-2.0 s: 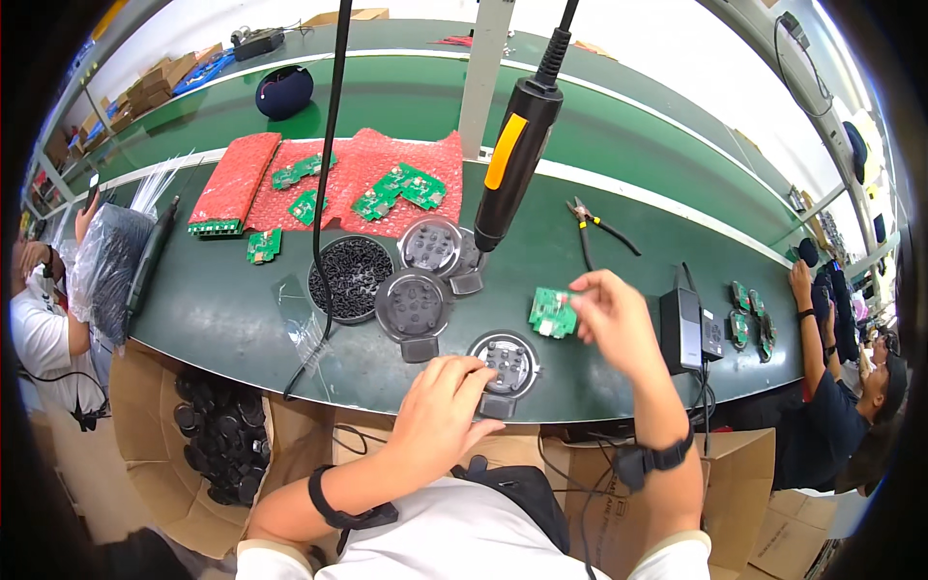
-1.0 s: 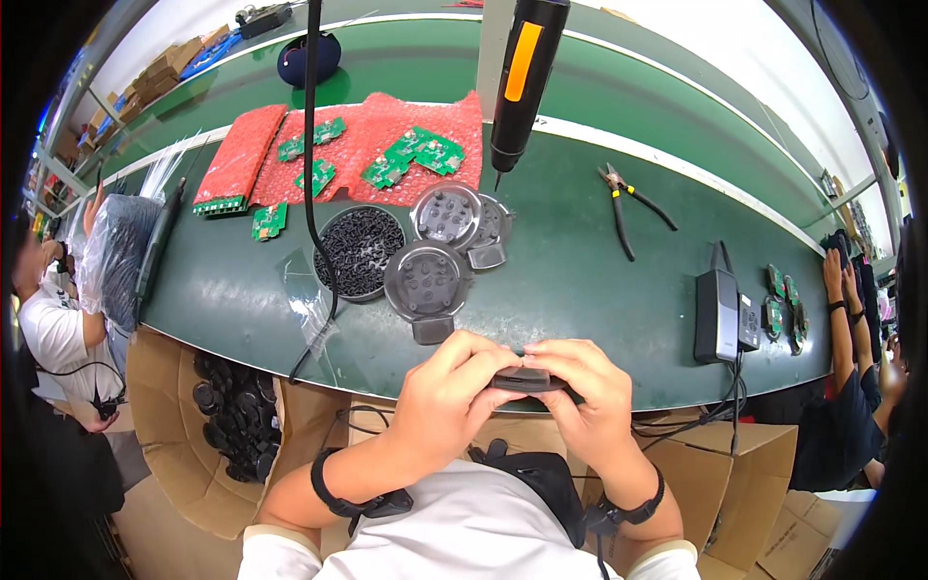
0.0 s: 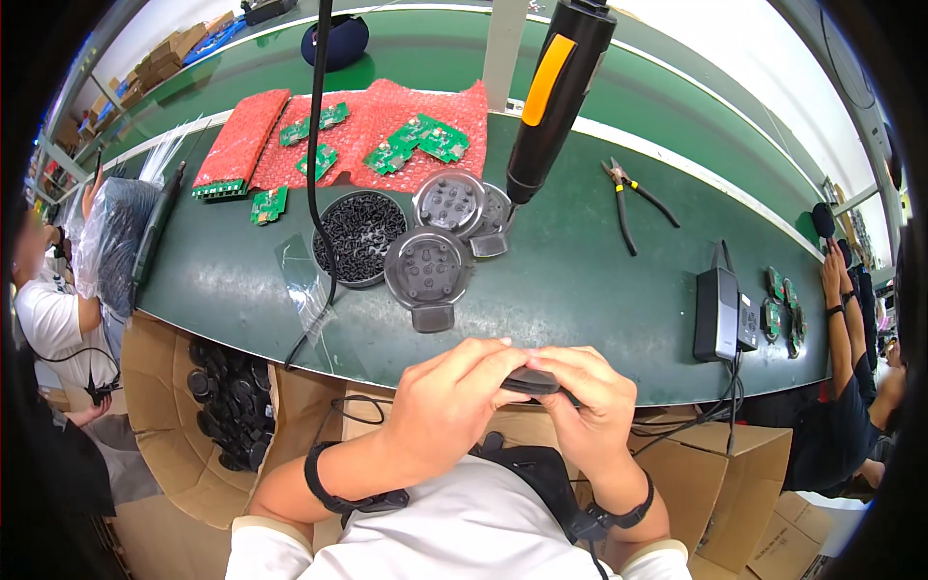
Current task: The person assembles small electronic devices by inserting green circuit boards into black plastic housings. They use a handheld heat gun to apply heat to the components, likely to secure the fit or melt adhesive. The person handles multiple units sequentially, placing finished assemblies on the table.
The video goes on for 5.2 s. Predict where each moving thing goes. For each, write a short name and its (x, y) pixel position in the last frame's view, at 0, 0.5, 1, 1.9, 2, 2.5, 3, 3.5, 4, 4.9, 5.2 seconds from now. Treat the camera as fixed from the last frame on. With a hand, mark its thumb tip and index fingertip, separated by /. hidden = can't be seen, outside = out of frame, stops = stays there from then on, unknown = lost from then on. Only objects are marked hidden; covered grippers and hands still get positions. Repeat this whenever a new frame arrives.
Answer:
green circuit board: hidden hidden hidden hidden hidden hidden (536, 373) (533, 368) hidden hidden (511, 338)
round black plastic housing: (531, 381) (523, 384) (526, 386) (524, 385) (525, 384) (528, 384) (526, 387) (526, 383) (528, 379) (521, 375) (513, 352)
left hand: (519, 394)/(521, 350) (514, 392)/(522, 354) (504, 391)/(515, 357) (520, 406)/(517, 356) (521, 399)/(516, 358) (521, 393)/(517, 356) (520, 395)/(514, 360) (506, 395)/(511, 360) (511, 394)/(512, 360) (510, 390)/(520, 352) (499, 375)/(517, 350)
right hand: (540, 387)/(531, 359) (536, 384)/(532, 361) (540, 391)/(530, 364) (535, 390)/(533, 359) (535, 389)/(534, 360) (539, 391)/(532, 359) (535, 389)/(530, 361) (533, 388)/(534, 358) (536, 380)/(537, 359) (533, 379)/(538, 361) (538, 365)/(536, 353)

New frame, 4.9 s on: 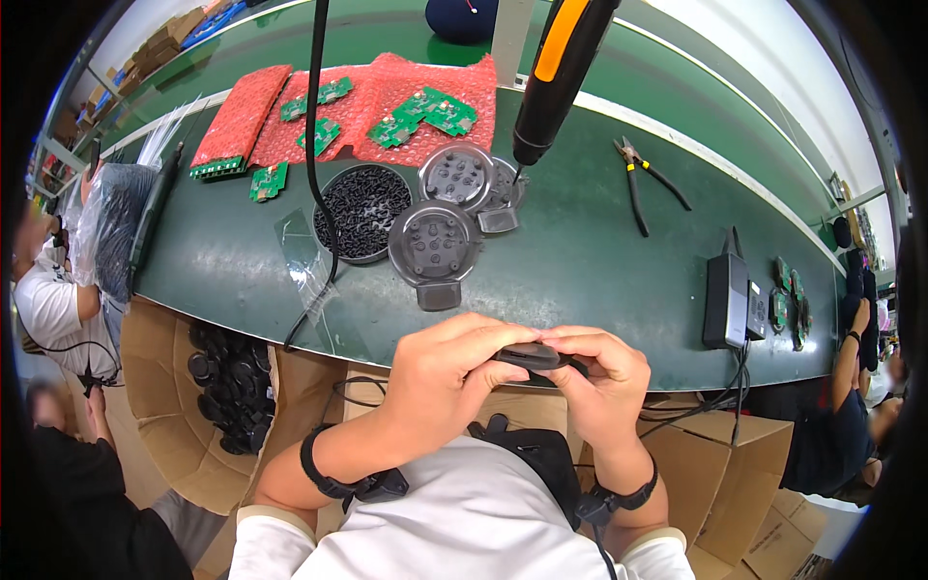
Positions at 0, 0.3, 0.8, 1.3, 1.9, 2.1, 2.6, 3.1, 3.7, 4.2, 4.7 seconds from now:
green circuit board: hidden (521, 318) (514, 339) stops
round black plastic housing: (531, 357) (521, 333) (510, 332) (509, 333) (512, 335) (517, 333) (515, 336) stops
black and orange electric screwdriver: (564, 61) (564, 61) (564, 61) (564, 61) (564, 61) (564, 61) (626, 134) (623, 185) (702, 237) (702, 250) (655, 250)
left hand: (519, 372)/(530, 333) (507, 357)/(527, 331) (497, 405)/(510, 360) (495, 404)/(509, 354) (502, 399)/(509, 355) (476, 353)/(475, 328) (389, 226)/(387, 221) (382, 213)/(377, 205) (489, 321)/(492, 307) (494, 327)/(502, 309) (507, 337)/(511, 298)
right hand: (542, 361)/(548, 343) (547, 347)/(547, 334) (522, 339)/(523, 312) (522, 343)/(526, 319) (524, 346)/(528, 317) (546, 288)/(566, 226) (573, 155)/(575, 94) (622, 212)/(576, 130) (606, 210)/(614, 188) (591, 238)/(602, 207) (550, 231)/(571, 207)

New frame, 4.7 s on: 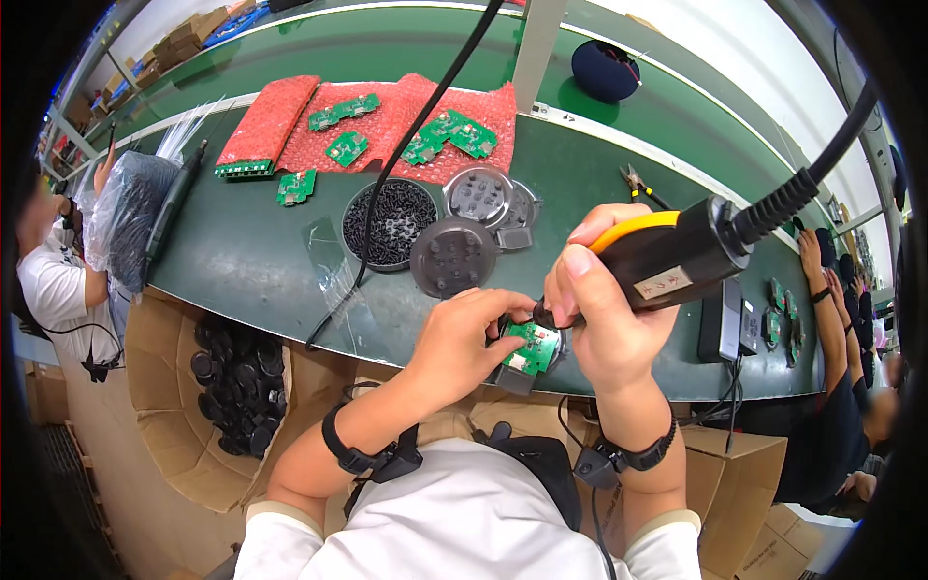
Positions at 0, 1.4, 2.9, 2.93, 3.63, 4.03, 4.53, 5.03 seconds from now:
green circuit board: (532, 347) (529, 346) (534, 351) (534, 350) (562, 350) (581, 366) (596, 364) (810, 335)
round black plastic housing: (529, 348) (527, 349) (533, 346) (532, 347) (557, 356) (577, 379) (593, 379) (812, 337)
black and orange electric screwdriver: (655, 261) (628, 259) (610, 82) stops
left hand: (518, 345)/(524, 309) (516, 345)/(524, 305) (504, 398)/(533, 321) (504, 398)/(532, 322) (512, 378)/(531, 336) (527, 380)/(542, 353) (531, 381)/(545, 355) (453, 340)/(460, 336)
right hand: (569, 246)/(587, 227) (530, 265)/(553, 232) (594, 299)/(610, 239) (580, 329)/(591, 269) (570, 360)/(579, 339) (574, 373)/(588, 352) (586, 375)/(596, 358) (805, 355)/(808, 358)

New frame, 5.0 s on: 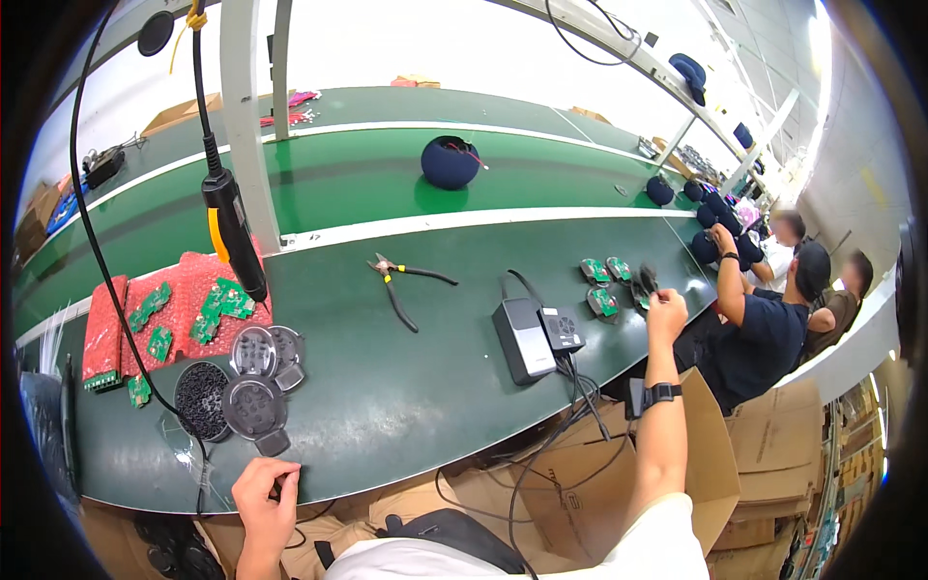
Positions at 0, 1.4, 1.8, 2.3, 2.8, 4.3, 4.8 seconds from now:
green circuit board: (644, 278) (594, 255) stops
round black plastic housing: (648, 278) (595, 256) stops
green circuit board: (139, 390) (139, 390) (141, 385) (245, 476) (331, 429) hidden hidden
round black plastic housing: (255, 409) (345, 404) (332, 426) (306, 442) (313, 442) (326, 466) (322, 466)
left hand: (291, 475)/(292, 471) (149, 409)/(124, 387) (152, 403)/(133, 385) (258, 502)/(212, 468) (342, 486)/(302, 430) (325, 475)/(310, 451) (324, 478)/(314, 447)
right hand: (656, 293)/(660, 293) (361, 403)/(359, 386) (352, 412)/(340, 385) (320, 448)/(308, 425) (349, 424)/(336, 403) (344, 465)/(322, 449) (342, 465)/(327, 448)

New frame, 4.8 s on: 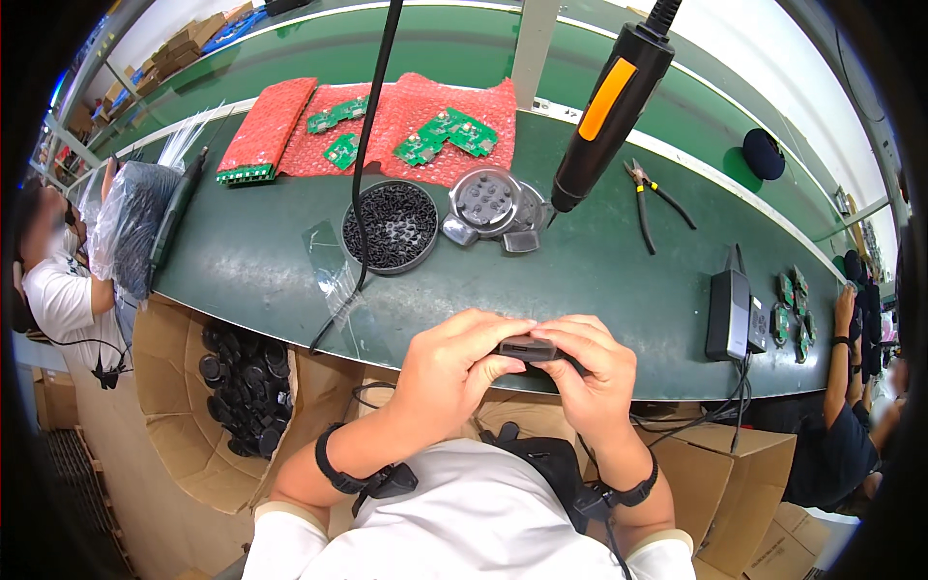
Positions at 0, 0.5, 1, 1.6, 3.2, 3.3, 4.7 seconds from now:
round black plastic housing: (526, 348) (524, 337) (519, 334) (523, 330) (514, 333) (514, 333) (522, 336)
black and orange electric screwdriver: (610, 113) (610, 113) (610, 113) (576, 111) (667, 247) (671, 247) (644, 252)
left hand: (516, 362)/(529, 324) (506, 358)/(521, 321) (523, 392)/(520, 340) (525, 387)/(521, 342) (486, 289)/(476, 279) (493, 294)/(483, 284) (513, 341)/(518, 303)
right hand: (538, 355)/(538, 331) (544, 343)/(529, 329) (557, 358)/(540, 341) (569, 158)/(581, 89) (751, 230)/(624, 181) (754, 232)/(627, 179) (632, 272)/(564, 208)

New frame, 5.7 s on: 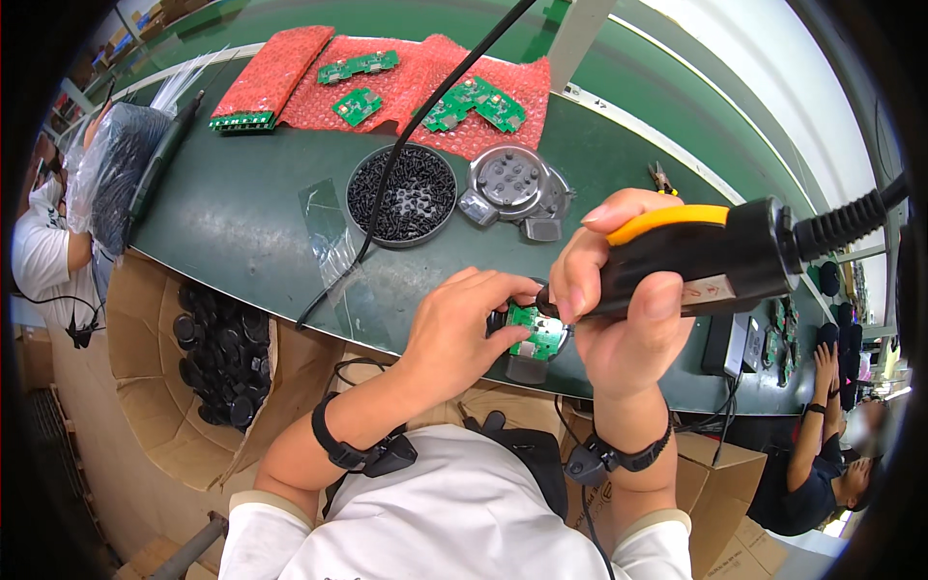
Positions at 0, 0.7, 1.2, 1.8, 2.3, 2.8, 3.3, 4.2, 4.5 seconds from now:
green circuit board: (536, 331) (535, 330) (536, 329) (547, 339) (615, 352) (630, 357) (727, 352) hidden hidden
round black plastic housing: (534, 333) (532, 334) (533, 334) (548, 333) (602, 372) (609, 373) (731, 370) (780, 393) (795, 388)
black and orange electric screwdriver: (684, 261) (687, 269) (678, 275) (614, 47) stops
left hand: (521, 335)/(528, 294) (521, 334)/(530, 291) (522, 334)/(530, 291) (528, 385)/(563, 301) (589, 425)/(618, 355) (593, 405)/(621, 357) (515, 348)/(531, 331) (504, 342)/(514, 337) (511, 339)/(521, 335)
right hand: (674, 284)/(595, 204) (590, 243)/(605, 227) (553, 260)/(586, 242) (610, 297)/(624, 241) (614, 365)/(628, 343) (618, 370)/(630, 351) (731, 392)/(742, 390) (776, 397)/(779, 398) (787, 395)/(790, 397)

